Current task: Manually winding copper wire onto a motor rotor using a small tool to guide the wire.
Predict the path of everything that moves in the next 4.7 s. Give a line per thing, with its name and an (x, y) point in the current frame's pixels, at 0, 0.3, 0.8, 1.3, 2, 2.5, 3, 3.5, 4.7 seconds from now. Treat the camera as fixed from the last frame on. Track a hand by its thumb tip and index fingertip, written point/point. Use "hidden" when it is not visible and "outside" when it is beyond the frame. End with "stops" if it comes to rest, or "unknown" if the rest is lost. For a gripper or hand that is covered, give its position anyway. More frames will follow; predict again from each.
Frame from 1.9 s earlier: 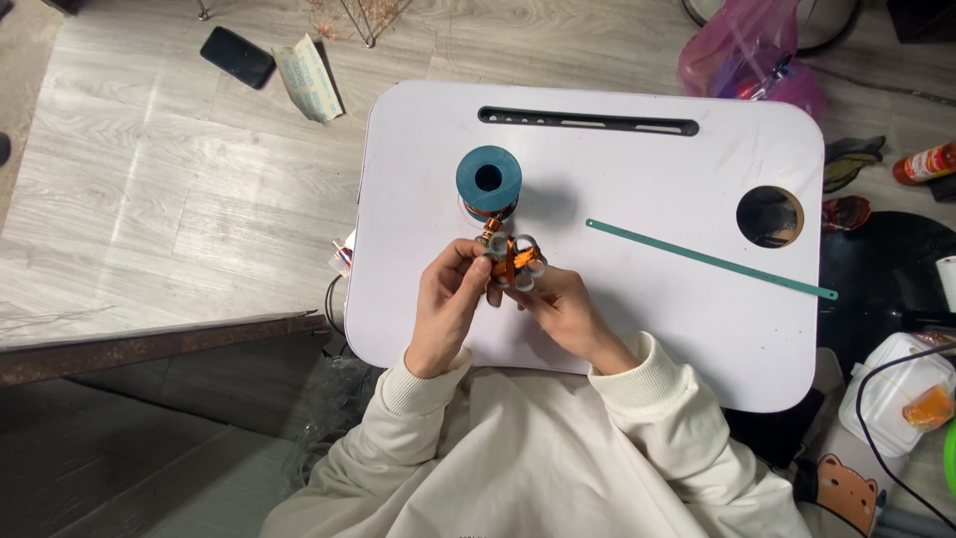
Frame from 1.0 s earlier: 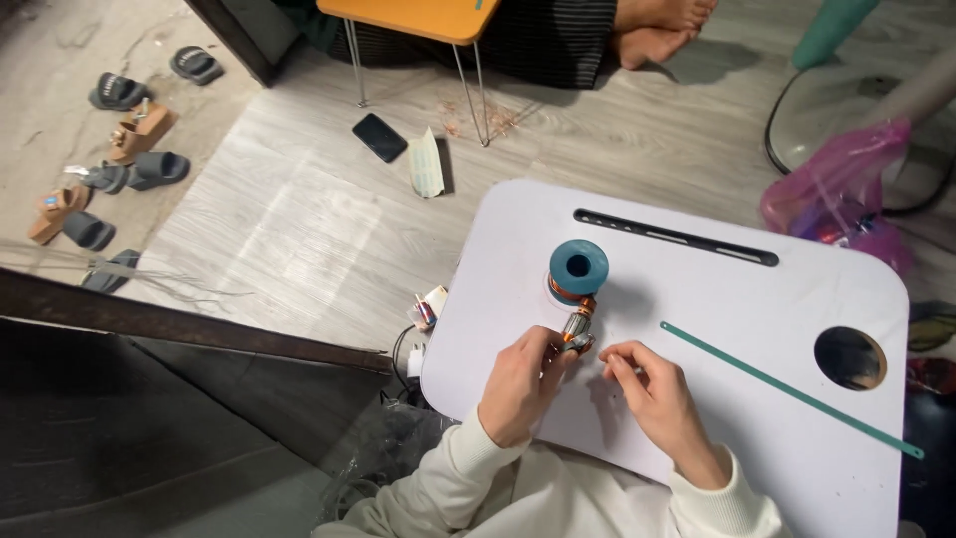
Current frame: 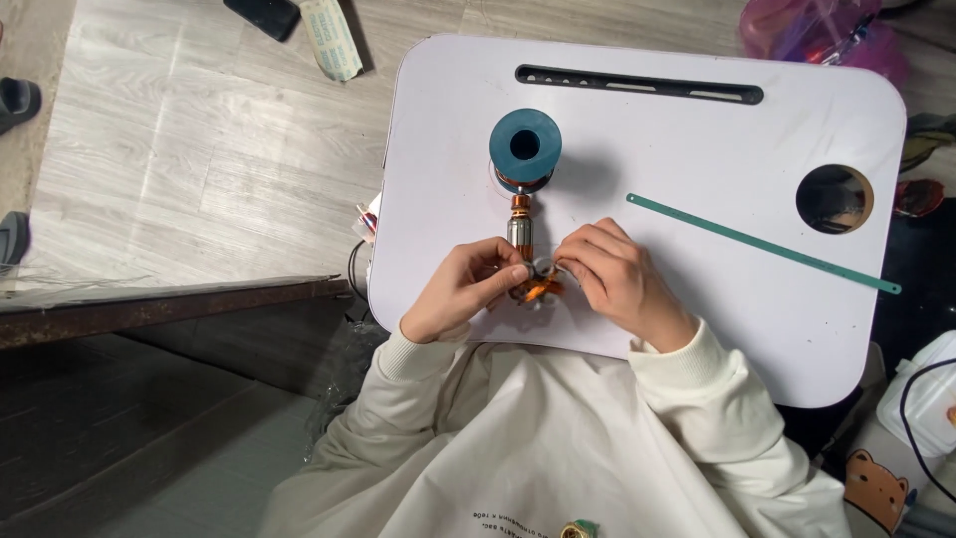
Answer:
copper-wound motor rotor: (520, 232) (520, 232) (520, 232) (520, 232) (520, 232) (520, 232) (536, 317) (531, 320) (606, 251)
grey ring cluster wrapped in copper wire: (538, 284) (533, 274) (542, 208) (540, 184) (544, 260) (542, 210) (539, 186) (541, 203) (561, 292)
left hand: (525, 272)/(521, 276) (529, 273)/(514, 271) (538, 224)/(528, 227) (521, 199)/(522, 198) (536, 253)/(530, 255) (536, 215)/(528, 219) (520, 195)/(522, 198) (511, 206)/(518, 206) (548, 285)/(541, 291)
right hand: (565, 255)/(556, 265) (574, 250)/(573, 263) (575, 254)/(562, 259) (573, 237)/(561, 241) (575, 214)/(566, 232) (559, 232)/(557, 219) (541, 289)/(539, 259) (540, 313)/(544, 287) (594, 266)/(587, 225)

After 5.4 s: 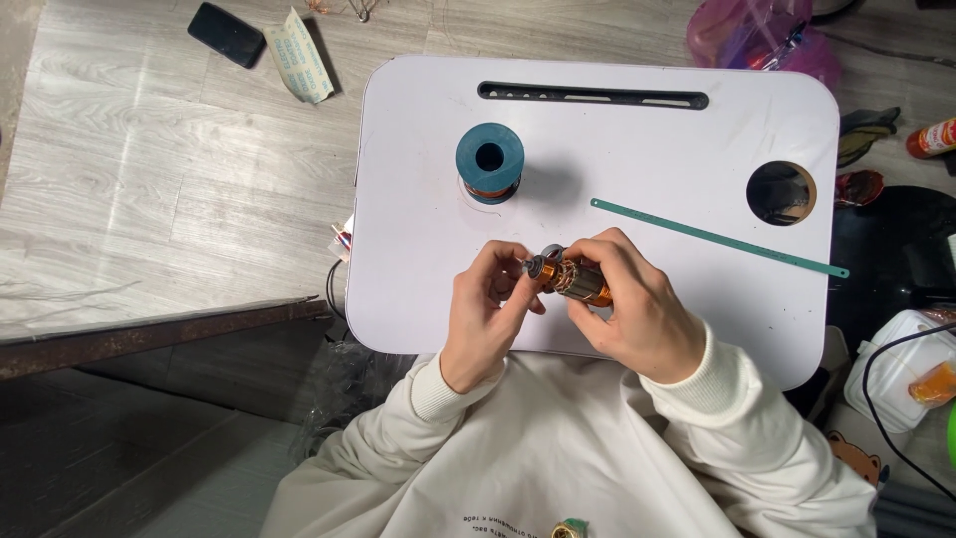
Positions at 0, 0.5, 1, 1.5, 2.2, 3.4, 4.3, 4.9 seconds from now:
copper-wound motor rotor: (577, 281) (593, 260) (596, 257) (630, 276) (625, 279) (574, 265) (594, 284) (587, 265)
grey ring cluster wrapped in copper wire: (544, 263) (563, 255) (576, 273) (556, 274) (544, 285) (512, 262) (495, 273) (472, 251)
left hand: (540, 270)/(534, 262) (572, 278)/(555, 227) (602, 291)/(576, 236) (567, 290)/(563, 262) (547, 278)/(555, 262) (521, 257)/(520, 220) (513, 275)/(496, 246) (499, 260)/(478, 225)
right hand: (573, 286)/(565, 249) (571, 278)/(574, 243) (584, 286)/(571, 244) (602, 288)/(601, 273) (597, 284)/(596, 275) (542, 283)/(532, 239) (562, 300)/(544, 259) (537, 280)/(565, 222)

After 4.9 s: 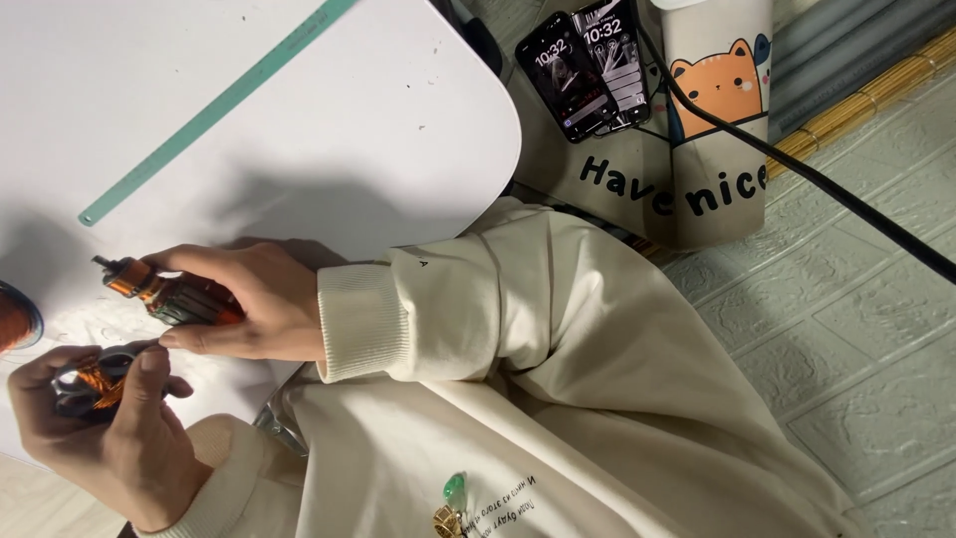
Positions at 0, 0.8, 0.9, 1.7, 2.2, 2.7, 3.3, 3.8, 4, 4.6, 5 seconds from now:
copper-wound motor rotor: (182, 299) (162, 312) (159, 309) (154, 312) (162, 317) (153, 312) (154, 346) (174, 338) (180, 331) (198, 333) (197, 337)
grey ring cluster wrapped in copper wire: (102, 383) (100, 376) (100, 373) (124, 358) (128, 347) (119, 347) (116, 370) (136, 358) (140, 350) (157, 351) (156, 354)
left hand: (157, 351)/(81, 354) (140, 337)/(83, 338) (115, 355)/(77, 340) (103, 359)/(107, 319) (170, 377)/(118, 325) (175, 320)/(123, 332) (143, 348)/(112, 328) (168, 344)/(143, 331) (176, 332)/(150, 317) (197, 336)/(167, 320) (196, 340)/(165, 321)
right hand: (173, 352)/(146, 267) (165, 350)/(124, 273) (170, 348)/(116, 271) (172, 351)/(108, 274) (165, 387)/(122, 283) (198, 354)/(144, 282) (299, 346)/(244, 305) (609, 87)/(618, 65) (655, 64)/(663, 47) (672, 41)/(686, 46) (628, 166)/(615, 166)

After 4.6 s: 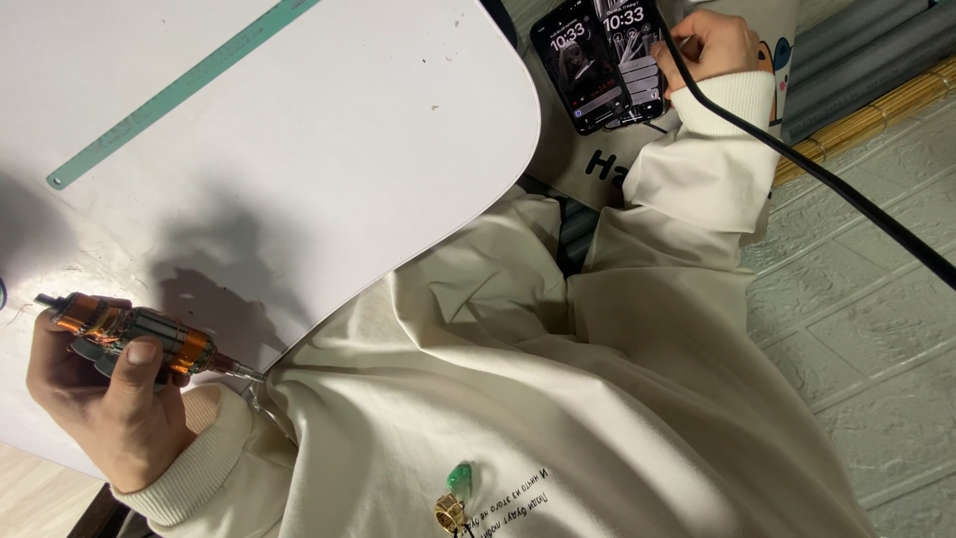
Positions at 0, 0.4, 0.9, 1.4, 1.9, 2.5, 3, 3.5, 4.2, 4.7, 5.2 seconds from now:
copper-wound motor rotor: (148, 333) (147, 337) (132, 379) (142, 330) (222, 314) (200, 302) (205, 288) (218, 275) (210, 254) (223, 260) (217, 245)
grey ring cluster wrapped in copper wire: (99, 354) (98, 359) (91, 409) (78, 383) (143, 373) (133, 369) (123, 360) (120, 340) (171, 317) (153, 313) (143, 325)
left hand: (148, 337)/(109, 318) (147, 342)/(108, 320) (153, 406)/(103, 364) (149, 372)/(93, 342) (134, 366)/(153, 331) (167, 373)/(110, 326) (157, 348)/(90, 309) (141, 337)/(98, 293) (194, 300)/(173, 290) (168, 293)/(141, 286) (147, 309)/(140, 294)
right hand: (658, 41)/(672, 46) (620, 167)/(607, 166) (196, 412)/(115, 289) (182, 381)/(138, 317) (228, 341)/(197, 302) (204, 342)/(184, 286) (209, 322)/(187, 257) (231, 321)/(203, 253) (224, 274)/(189, 230) (238, 288)/(221, 228) (244, 267)/(219, 223)

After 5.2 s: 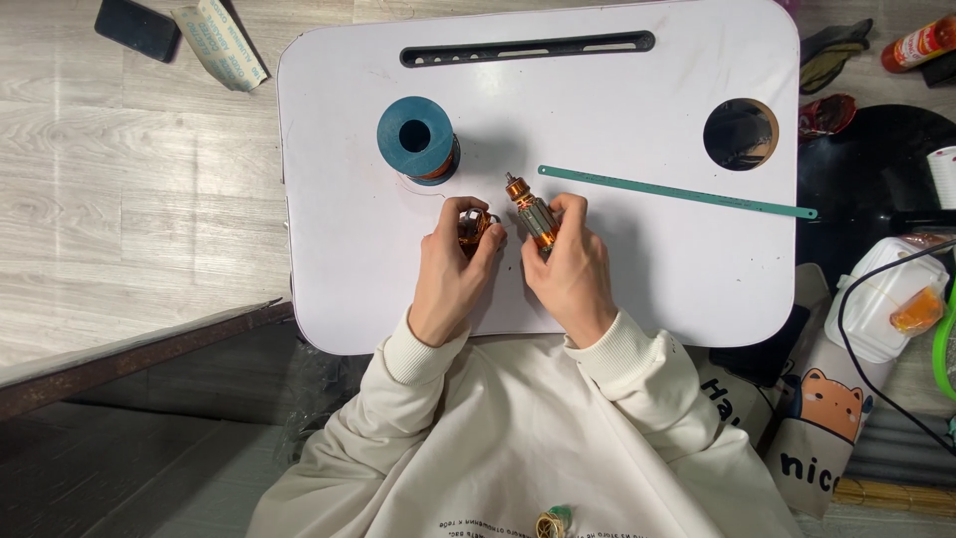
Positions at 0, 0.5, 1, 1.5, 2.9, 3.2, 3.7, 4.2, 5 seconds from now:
copper-wound motor rotor: (535, 215) (538, 236) (553, 248) (550, 255) (557, 243) (565, 247) (570, 251) (564, 245) (545, 233)
grey ring cluster wrapped in copper wire: (475, 229) (500, 233) (508, 243) (486, 246) (514, 237) (504, 258) (511, 270) (509, 251) (519, 231)
left hand: (500, 225)/(486, 209) (485, 236)/(514, 178) (542, 268)/(517, 227) (524, 249)/(493, 229) (533, 253)/(536, 210) (546, 270)/(531, 232) (528, 281)/(541, 234) (538, 264)/(534, 225) (530, 228)/(539, 189)
right hand: (534, 240)/(554, 206) (528, 254)/(525, 217) (551, 269)/(552, 218) (540, 279)/(561, 220) (543, 266)/(546, 215) (555, 268)/(554, 228) (564, 268)/(552, 227) (556, 259)/(555, 213) (547, 249)/(547, 208)

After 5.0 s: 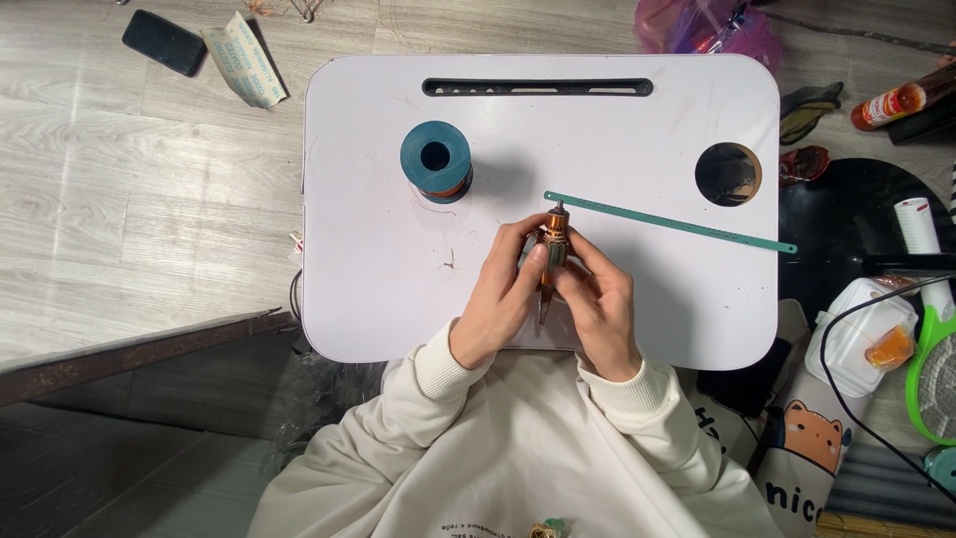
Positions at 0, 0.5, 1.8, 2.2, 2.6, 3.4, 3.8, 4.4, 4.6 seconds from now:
copper-wound motor rotor: (553, 254) (564, 256) (567, 272) (575, 286) (594, 267) (548, 295) (527, 308) (573, 201) (557, 235)
grey ring cluster wrapped in copper wire: (530, 251) (530, 268) (508, 242) (525, 243) (545, 282) (552, 258) (534, 218) (560, 291) (562, 301)
left hand: (542, 248)/(549, 214) (530, 256)/(542, 230) (529, 247)/(518, 201) (539, 254)/(535, 223) (549, 280)/(560, 278) (561, 279)/(545, 244) (543, 219)/(527, 206) (556, 281)/(558, 266) (553, 289)/(557, 276)
right hand: (555, 269)/(555, 232) (563, 268)/(563, 229) (549, 286)/(562, 240) (549, 301)/(553, 250) (562, 286)/(566, 217) (552, 294)/(544, 252) (533, 300)/(558, 290) (563, 240)/(581, 189) (563, 281)/(545, 220)

